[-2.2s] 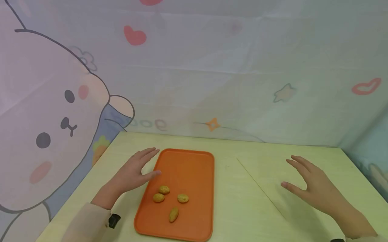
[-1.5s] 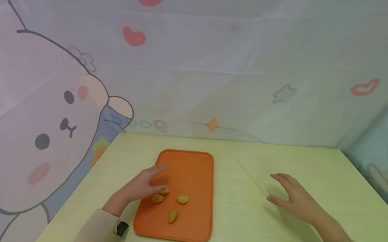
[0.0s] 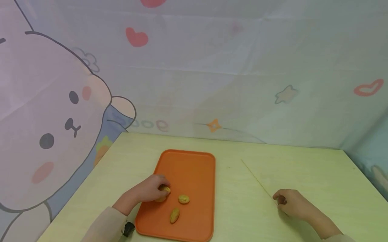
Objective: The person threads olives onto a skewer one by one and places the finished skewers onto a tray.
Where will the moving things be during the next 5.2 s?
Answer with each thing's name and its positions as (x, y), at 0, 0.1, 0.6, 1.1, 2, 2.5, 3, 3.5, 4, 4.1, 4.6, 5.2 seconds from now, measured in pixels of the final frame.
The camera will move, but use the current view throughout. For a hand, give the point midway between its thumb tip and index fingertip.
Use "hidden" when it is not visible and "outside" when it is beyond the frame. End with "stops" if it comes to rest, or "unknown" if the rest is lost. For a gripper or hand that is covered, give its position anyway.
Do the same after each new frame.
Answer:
thin wooden skewer: (264, 188) (264, 187) (264, 188) (257, 179) (234, 184) (228, 199) (228, 202) (228, 206) (227, 206) (227, 206) (224, 206) (220, 204)
yellow-green olive: (166, 191) (166, 191) (166, 190) (165, 184) (172, 184) (176, 188) (177, 193) (179, 197) stops
left hand: (171, 187) (171, 187) (171, 186) (171, 182) (177, 183) (180, 189) (182, 193) (184, 197) stops
right hand: (269, 198) (270, 198) (270, 198) (271, 190) (260, 193) (255, 202) (254, 205) (252, 207) (251, 209) (251, 209) (247, 210) (244, 207)

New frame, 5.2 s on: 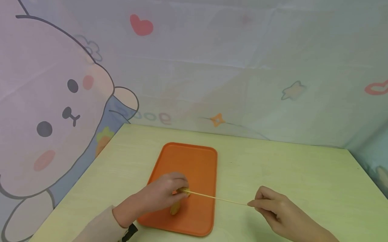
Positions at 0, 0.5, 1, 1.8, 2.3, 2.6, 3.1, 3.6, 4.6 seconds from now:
thin wooden skewer: (223, 200) (221, 200) (219, 199) (214, 197) (211, 196) (210, 196) (207, 196) (206, 196) (202, 197)
yellow-green olive: (182, 191) (183, 191) (185, 191) (187, 190) (189, 192) (191, 192) (194, 193) (197, 194) (201, 197)
left hand: (188, 191) (189, 190) (191, 191) (193, 190) (194, 191) (196, 192) (199, 192) (202, 193) (206, 195)
right hand: (247, 203) (245, 203) (244, 202) (239, 199) (237, 198) (236, 198) (232, 197) (229, 198) (223, 198)

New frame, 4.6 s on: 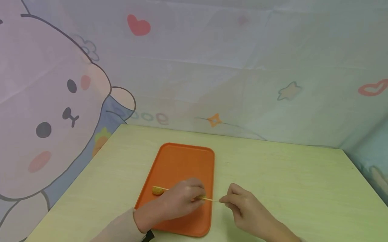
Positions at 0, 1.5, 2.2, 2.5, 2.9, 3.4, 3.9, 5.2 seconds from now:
thin wooden skewer: (199, 197) (197, 195) (205, 184) (222, 182) (241, 181) (252, 187) (251, 191) (242, 192)
yellow-green olive: (198, 198) (206, 197) (215, 186) (232, 184) (254, 185) (264, 191) (263, 195) (254, 195)
left hand: (203, 195) (209, 195) (207, 182) (194, 174) (179, 172) (165, 181) (165, 184) (163, 187)
right hand: (220, 198) (217, 196) (227, 188) (244, 187) (264, 189) (273, 192) (272, 197) (265, 199)

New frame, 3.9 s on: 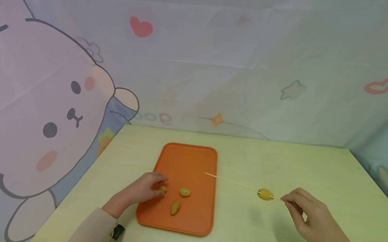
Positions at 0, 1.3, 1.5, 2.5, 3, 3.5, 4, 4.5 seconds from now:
thin wooden skewer: (253, 190) (243, 192) (240, 192) (232, 200) (232, 201) (232, 202) (231, 202) (228, 201)
yellow-green olive: (265, 194) (256, 195) (252, 194) (247, 202) (247, 203) (247, 204) (246, 204) (243, 203)
yellow-green olive: (162, 189) (161, 186) (164, 188) (174, 191) (179, 193) (181, 193) (184, 196) (185, 196)
left hand: (168, 183) (166, 186) (169, 188) (179, 191) (183, 195) (186, 195) (189, 197) (191, 198)
right hand: (275, 197) (267, 199) (264, 198) (259, 203) (259, 204) (261, 204) (258, 204) (256, 203)

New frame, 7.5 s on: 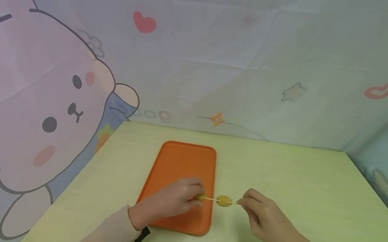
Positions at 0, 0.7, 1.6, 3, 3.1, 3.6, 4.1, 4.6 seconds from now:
thin wooden skewer: (210, 199) (207, 199) (206, 200) (253, 192) (254, 193) (255, 196) stops
yellow-green olive: (224, 201) (221, 201) (220, 202) (266, 197) (267, 197) (267, 201) stops
yellow-green olive: (199, 198) (203, 199) (206, 201) (250, 191) (251, 192) (252, 194) stops
yellow-green olive: (173, 208) (173, 208) (173, 208) (173, 208) (173, 208) (173, 208) (177, 204) (177, 201)
left hand: (203, 199) (205, 200) (207, 201) (181, 183) (181, 186) (180, 195) (178, 202) (178, 197)
right hand: (236, 202) (232, 202) (232, 203) (278, 201) (279, 202) stops

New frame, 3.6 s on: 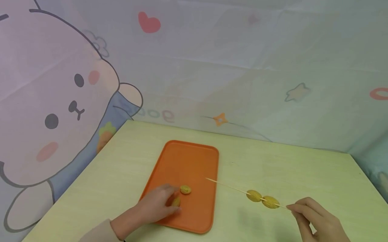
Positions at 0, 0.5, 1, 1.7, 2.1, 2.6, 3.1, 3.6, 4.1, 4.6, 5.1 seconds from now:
thin wooden skewer: (257, 197) (256, 198) (255, 198) (247, 198) (243, 202) (242, 203) (242, 205) (241, 205) (240, 205) (237, 203) (235, 202)
yellow-green olive: (270, 202) (269, 203) (269, 203) (261, 203) (257, 205) (256, 206) (257, 208) (256, 208) (254, 207) (252, 206) (248, 205)
yellow-green olive: (254, 196) (253, 197) (252, 197) (245, 198) (241, 201) (240, 202) (240, 204) (239, 205) (238, 204) (235, 203) (233, 202)
yellow-green olive: (176, 203) (176, 202) (177, 200) (181, 187) (183, 189) (186, 192) (189, 194) (191, 196) (192, 195) stops
left hand: (181, 195) (179, 202) (180, 197) (184, 184) (186, 187) (188, 191) (192, 194) (194, 195) (195, 195) stops
right hand: (283, 207) (282, 208) (281, 207) (274, 205) (270, 207) (269, 207) (269, 208) (268, 208) (266, 207) (264, 206) (261, 205)

